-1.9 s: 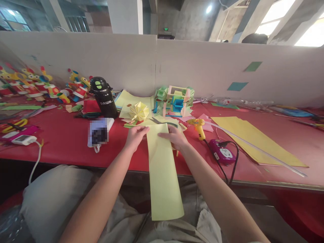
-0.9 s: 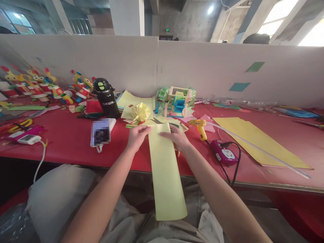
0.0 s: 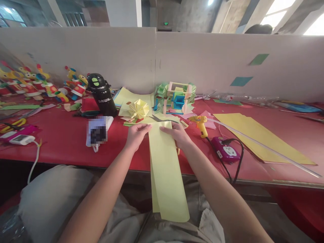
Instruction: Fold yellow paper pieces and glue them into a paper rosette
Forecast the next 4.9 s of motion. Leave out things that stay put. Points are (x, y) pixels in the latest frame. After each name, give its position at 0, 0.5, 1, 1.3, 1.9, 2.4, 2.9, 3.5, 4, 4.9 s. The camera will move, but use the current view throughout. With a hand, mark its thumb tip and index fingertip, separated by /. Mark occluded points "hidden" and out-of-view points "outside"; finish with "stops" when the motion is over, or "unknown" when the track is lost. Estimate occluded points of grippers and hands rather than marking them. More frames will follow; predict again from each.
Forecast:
pale yellow creased paper sheet: (167, 169) (166, 168) (166, 169) (160, 170) (158, 170) (160, 167) (160, 163) (162, 165) (168, 174) (163, 141)
left hand: (152, 125)/(151, 125) (152, 124)/(151, 126) (152, 124)/(151, 126) (150, 125)/(149, 129) (150, 125)/(148, 128) (148, 124)/(146, 126) (145, 122)/(144, 123) (144, 125)/(142, 123) (150, 129)/(147, 130) (138, 123)/(136, 123)
right hand: (159, 128)/(162, 126) (159, 127)/(162, 126) (159, 127)/(161, 126) (163, 123)/(164, 126) (165, 120)/(164, 122) (165, 122)/(163, 125) (163, 124)/(163, 127) (161, 127)/(161, 129) (151, 135)/(152, 137) (167, 131)/(170, 135)

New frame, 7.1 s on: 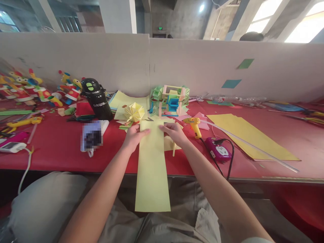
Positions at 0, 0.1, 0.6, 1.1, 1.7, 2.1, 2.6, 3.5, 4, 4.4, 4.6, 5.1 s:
pale yellow creased paper sheet: (152, 163) (152, 164) (153, 163) (154, 163) (153, 163) (152, 165) (154, 167) (156, 157) (157, 153) (155, 153) (154, 154) (151, 159)
left hand: (152, 129)/(149, 126) (152, 129)/(149, 126) (151, 130)/(148, 127) (151, 130)/(148, 127) (146, 126)/(144, 129) (144, 125)/(141, 126) (142, 125)/(140, 125) (150, 129)/(149, 131) (153, 134)/(150, 133) (150, 131)/(146, 135) (149, 129)/(147, 133) (147, 128)/(144, 133)
right hand: (159, 126)/(160, 132) (159, 125)/(161, 132) (159, 125)/(162, 133) (159, 126)/(161, 132) (160, 125)/(163, 132) (158, 127)/(162, 134) (158, 128)/(161, 134) (164, 122)/(166, 128) (168, 120)/(168, 125) (168, 119)/(169, 125) (167, 120)/(167, 126) (164, 123)/(165, 129)

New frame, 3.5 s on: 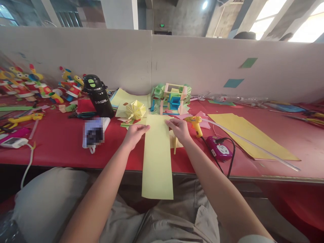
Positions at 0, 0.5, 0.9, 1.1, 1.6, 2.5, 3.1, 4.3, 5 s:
pale yellow creased paper sheet: (157, 155) (158, 151) (156, 151) (155, 152) (152, 157) (156, 161) (153, 145) (154, 133) (146, 135)
left hand: (152, 127)/(150, 129) (154, 132)/(152, 130) (152, 129)/(148, 133) (151, 127)/(148, 131) (149, 126)/(145, 130) (146, 123)/(146, 124) unknown
right hand: (166, 120)/(167, 126) (170, 118)/(169, 123) (170, 118)/(170, 123) (169, 118)/(169, 124) (165, 121)/(166, 127) (163, 123)/(164, 130) (172, 116)/(172, 122) (180, 112)/(178, 118) (179, 114)/(182, 106)

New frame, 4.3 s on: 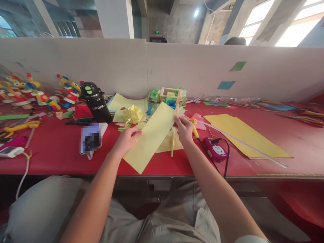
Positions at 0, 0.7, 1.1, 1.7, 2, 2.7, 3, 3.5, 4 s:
pale yellow creased paper sheet: (151, 136) (143, 139) (141, 141) (131, 136) (135, 136) (143, 138) (143, 135) (153, 121) (163, 129)
left hand: (143, 132)/(139, 138) (131, 134)/(131, 138) (130, 132)/(133, 134) (124, 125)/(127, 128) (131, 128)/(132, 131) (136, 128)/(137, 129) (132, 130)/(132, 132) (119, 131)/(118, 133) (146, 130)/(146, 120)
right hand: (176, 116)/(175, 121) (175, 117)/(177, 110) (143, 128)/(139, 130) (167, 120)/(167, 122) (160, 119)/(158, 119) (153, 126)/(148, 128) (161, 118)/(157, 120) (177, 108)/(175, 107) (171, 113)/(168, 113)

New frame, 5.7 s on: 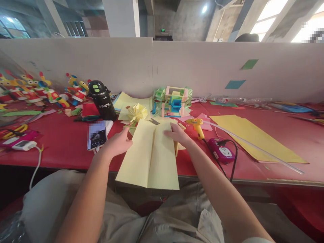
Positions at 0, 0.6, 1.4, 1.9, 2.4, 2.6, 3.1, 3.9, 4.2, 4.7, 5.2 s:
pale yellow creased paper sheet: (151, 153) (160, 169) (150, 166) (149, 167) (150, 165) (151, 166) (147, 162) (151, 159) (146, 159) (149, 159) (152, 159)
left hand: (131, 141)/(131, 128) (146, 142)/(150, 136) (142, 139)/(145, 131) unknown
right hand: (163, 132)/(164, 129) (160, 136)/(160, 131) (163, 134)/(165, 137) (164, 137)/(166, 139) (162, 134)/(164, 138) (163, 133)/(165, 137) (161, 130)/(166, 136) (161, 134)/(169, 141) (158, 139)/(167, 147) (163, 139)/(171, 146) (166, 139)/(171, 145)

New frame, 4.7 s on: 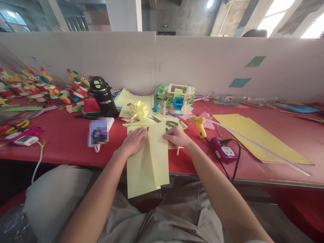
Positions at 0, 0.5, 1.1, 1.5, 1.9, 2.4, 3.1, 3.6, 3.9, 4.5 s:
pale yellow creased paper sheet: (149, 157) (153, 156) (153, 156) (153, 157) (151, 156) (156, 152) (158, 149) (157, 149) (154, 147) (155, 142)
right hand: (164, 137)/(172, 144) (167, 137)/(173, 143) (166, 130)/(172, 136) (168, 135)/(172, 138) (164, 133)/(171, 138) (169, 129)/(172, 134) (170, 130)/(175, 134) (169, 128)/(176, 136) (168, 130)/(172, 136) (172, 129)/(172, 132)

